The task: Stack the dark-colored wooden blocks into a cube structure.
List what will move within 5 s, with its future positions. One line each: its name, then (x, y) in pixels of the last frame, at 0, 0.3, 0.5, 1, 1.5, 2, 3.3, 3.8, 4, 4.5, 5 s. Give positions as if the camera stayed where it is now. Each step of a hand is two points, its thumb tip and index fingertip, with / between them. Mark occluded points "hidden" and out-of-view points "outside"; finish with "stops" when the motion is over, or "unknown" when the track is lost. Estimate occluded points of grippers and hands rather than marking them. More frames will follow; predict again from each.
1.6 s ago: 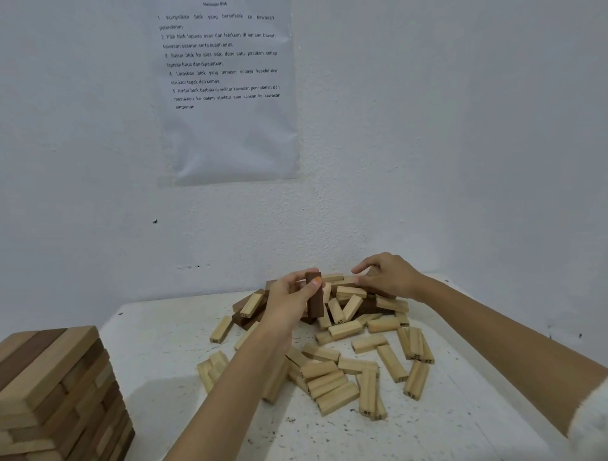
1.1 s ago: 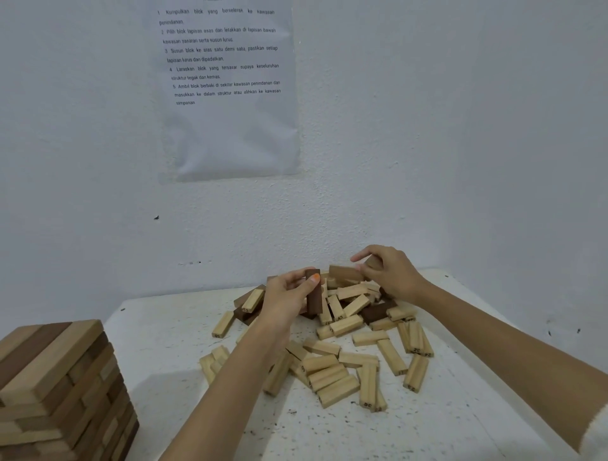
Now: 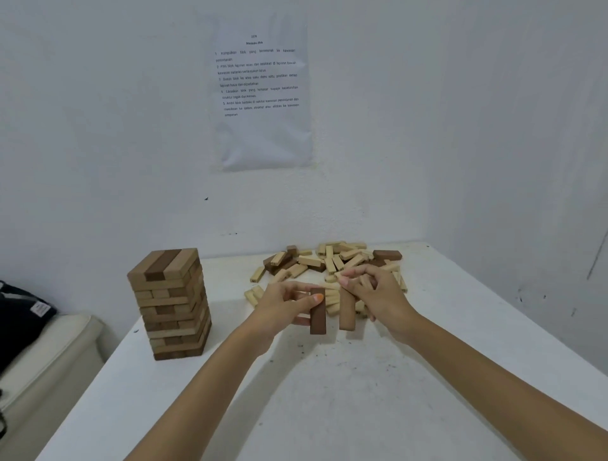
dark brown wooden block: (318, 313) (308, 339) (305, 343) (302, 349) (311, 351) (319, 353) (325, 349) stops
light brown wooden block: (367, 288) (350, 312) (343, 317) (356, 337) (345, 342) (332, 332) (322, 326) stops
medium brown wooden block: (348, 310) (333, 337) (327, 343) (326, 349) (327, 348) (327, 342) stops
left hand: (320, 297)/(321, 290) (312, 320)/(311, 316) (308, 324)/(309, 321) (299, 322)/(299, 316) (303, 340)/(303, 329) (309, 342)/(299, 331) (319, 352)/(308, 322) (320, 351)/(306, 319) (322, 342)/(305, 306) (312, 360)/(315, 338) (315, 364)/(315, 339)
right hand: (339, 277)/(341, 276) (324, 303)/(326, 304) (313, 310)/(318, 310) (349, 318)/(333, 312) (342, 327)/(343, 319) (319, 363)/(319, 303) (331, 352)/(329, 306) (330, 351)/(329, 307) (329, 346)/(327, 311) (342, 357)/(327, 332) (342, 361)/(331, 338)

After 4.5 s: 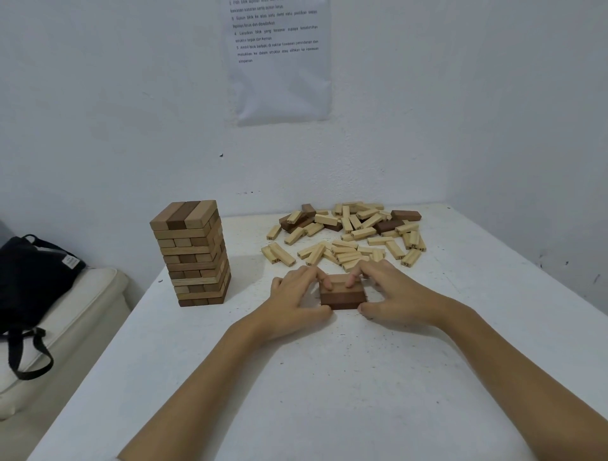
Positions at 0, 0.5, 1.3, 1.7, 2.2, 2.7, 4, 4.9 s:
dark brown wooden block: (343, 300) (344, 303) (295, 222) (201, 184) (181, 209) (183, 212) (179, 213) (176, 217)
light brown wooden block: (340, 278) (341, 280) (291, 198) (205, 167) (186, 194) stops
medium brown wooden block: (341, 288) (342, 291) (293, 207) (200, 172) (180, 199) (182, 202) stops
left hand: (330, 309)/(332, 289) (333, 313)/(333, 290) (277, 232)/(280, 207) (182, 194)/(192, 173) (163, 219)/(171, 195) (165, 218)/(168, 184) (136, 185)/(181, 195) (281, 162)/(276, 130)
right hand: (359, 308)/(345, 285) (359, 311)/(349, 289) (318, 229)/(302, 205) (216, 189)/(213, 170) (190, 214)/(187, 198) (187, 217)/(188, 193) (200, 177)/(219, 184) (335, 175)/(320, 155)

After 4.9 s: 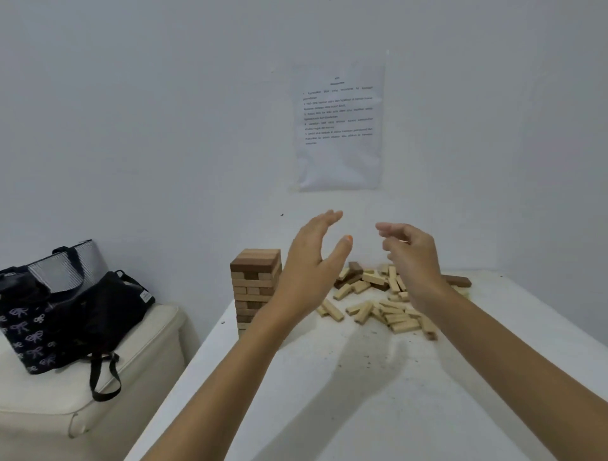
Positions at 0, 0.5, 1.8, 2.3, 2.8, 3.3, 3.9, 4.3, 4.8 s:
reddish brown wooden block: hidden hidden (365, 262) (388, 256) (400, 270) (401, 274) (397, 310) (378, 347) (368, 361)
dark brown wooden block: hidden hidden (386, 267) (461, 259) (456, 278) (460, 265) (443, 293) (415, 329) (403, 341)
dark brown wooden block: (437, 288) (437, 288) (437, 288) (437, 288) (439, 287) (442, 268) (419, 305) (394, 347) (387, 360)
left hand: (347, 233)/(343, 207) (360, 282)/(365, 272) (368, 253)/(366, 244) (387, 242)/(391, 240) (400, 255)/(403, 252) (402, 259)/(403, 253) (402, 294)/(406, 288) (383, 332)/(386, 323) (372, 340)/(374, 337)
right hand: (389, 243)/(376, 225) (401, 273)/(395, 268) (392, 257)/(397, 245) (455, 240)/(445, 240) (438, 294)/(432, 273) (436, 270)/(433, 252) (414, 296)/(410, 285) (390, 329)/(388, 325) (379, 340)/(374, 337)

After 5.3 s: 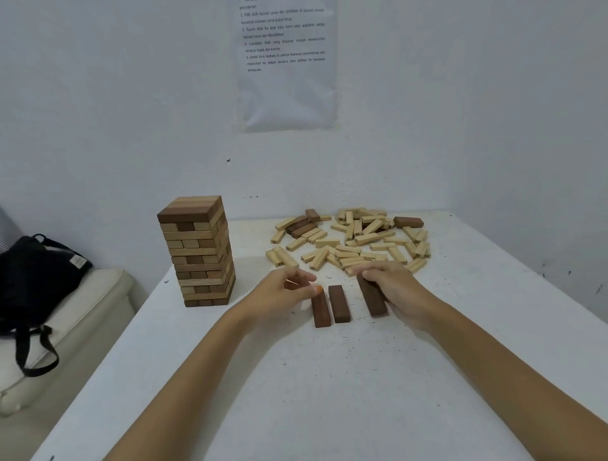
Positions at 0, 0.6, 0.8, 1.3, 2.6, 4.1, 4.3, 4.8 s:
reddish brown wooden block: (320, 307) (324, 305) (324, 304) (324, 304) (325, 300) (176, 199) (179, 201) (180, 205)
dark brown wooden block: (371, 295) (354, 303) (353, 302) (353, 303) (354, 298) (207, 194) (209, 196) (210, 200)
dark brown wooden block: (339, 303) (339, 304) (338, 303) (338, 304) (339, 299) (189, 195) (192, 198) (193, 202)
left hand: (320, 283)/(320, 276) (336, 321)/(332, 278) (335, 320)/(332, 278) (334, 321)/(331, 280) (337, 322)/(335, 277) (174, 206)/(187, 167) (177, 208)/(190, 172) (177, 213)/(187, 171)
right hand: (363, 272)/(345, 273) (353, 325)/(341, 283) (349, 323)/(338, 281) (346, 324)/(336, 283) (344, 323)/(333, 278) (182, 204)/(189, 176) (183, 206)/(190, 179) (180, 211)/(194, 170)

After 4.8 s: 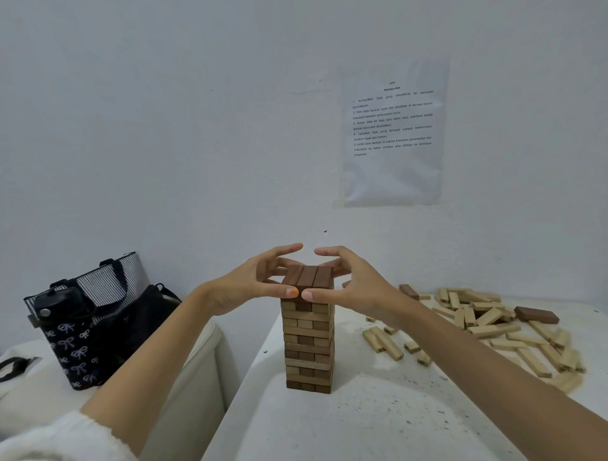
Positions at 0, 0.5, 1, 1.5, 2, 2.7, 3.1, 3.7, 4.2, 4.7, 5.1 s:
dark brown wooden block: hidden hidden hidden hidden hidden hidden hidden (473, 313) (477, 313) (462, 295) (411, 274)
dark brown wooden block: hidden hidden hidden hidden hidden hidden hidden (500, 311) (500, 311) (503, 313) (474, 283)
pale wooden block: hidden hidden hidden hidden hidden hidden (496, 314) (502, 321) (504, 340) stops
left hand: (298, 292)/(304, 249) (298, 293)/(305, 251) (300, 294)/(306, 253) (300, 284)/(297, 240) (311, 202)/(317, 188) (484, 276)/(491, 267) (471, 302)/(477, 298) (457, 311)/(462, 307) (476, 314)/(476, 303) (467, 293)/(461, 279) (409, 259)/(397, 254)
right hand: (302, 292)/(313, 250) (304, 291)/(318, 249) (303, 292)/(316, 250) (311, 282)/(333, 237) (379, 228)/(360, 229) (549, 284)/(525, 279) (527, 306)/(508, 301) (517, 329)/(507, 324) (523, 310)/(503, 307) (501, 319)/(491, 305) (475, 281)/(470, 267)

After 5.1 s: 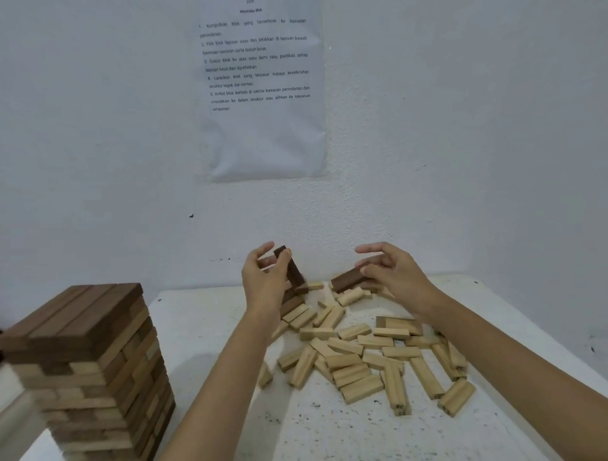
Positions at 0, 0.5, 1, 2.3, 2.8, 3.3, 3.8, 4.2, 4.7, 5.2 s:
dark brown wooden block: (290, 267) (245, 269) (259, 283) (312, 420) (292, 460) outside outside outside outside outside
dark brown wooden block: (353, 276) (321, 286) hidden outside outside outside outside outside outside outside
medium brown wooden block: (299, 282) (299, 282) (299, 281) (345, 420) (331, 460) outside outside outside (323, 459) (326, 455)
left hand: (286, 248)/(274, 242) (234, 261)/(248, 257) (255, 268)/(251, 263) (304, 397)/(316, 375) (300, 448)/(298, 410) (295, 432)/(293, 408) (284, 448)/(289, 420) outside/(284, 436) outside/(286, 408) outside/(294, 405)
right hand: (360, 269)/(355, 252) (322, 266)/(312, 261) (294, 283)/(301, 274) (333, 372)/(339, 384) (314, 413)/(319, 419) (356, 416)/(325, 404) (351, 426)/(343, 408) outside/(315, 404) outside/(327, 400) outside/(333, 398)

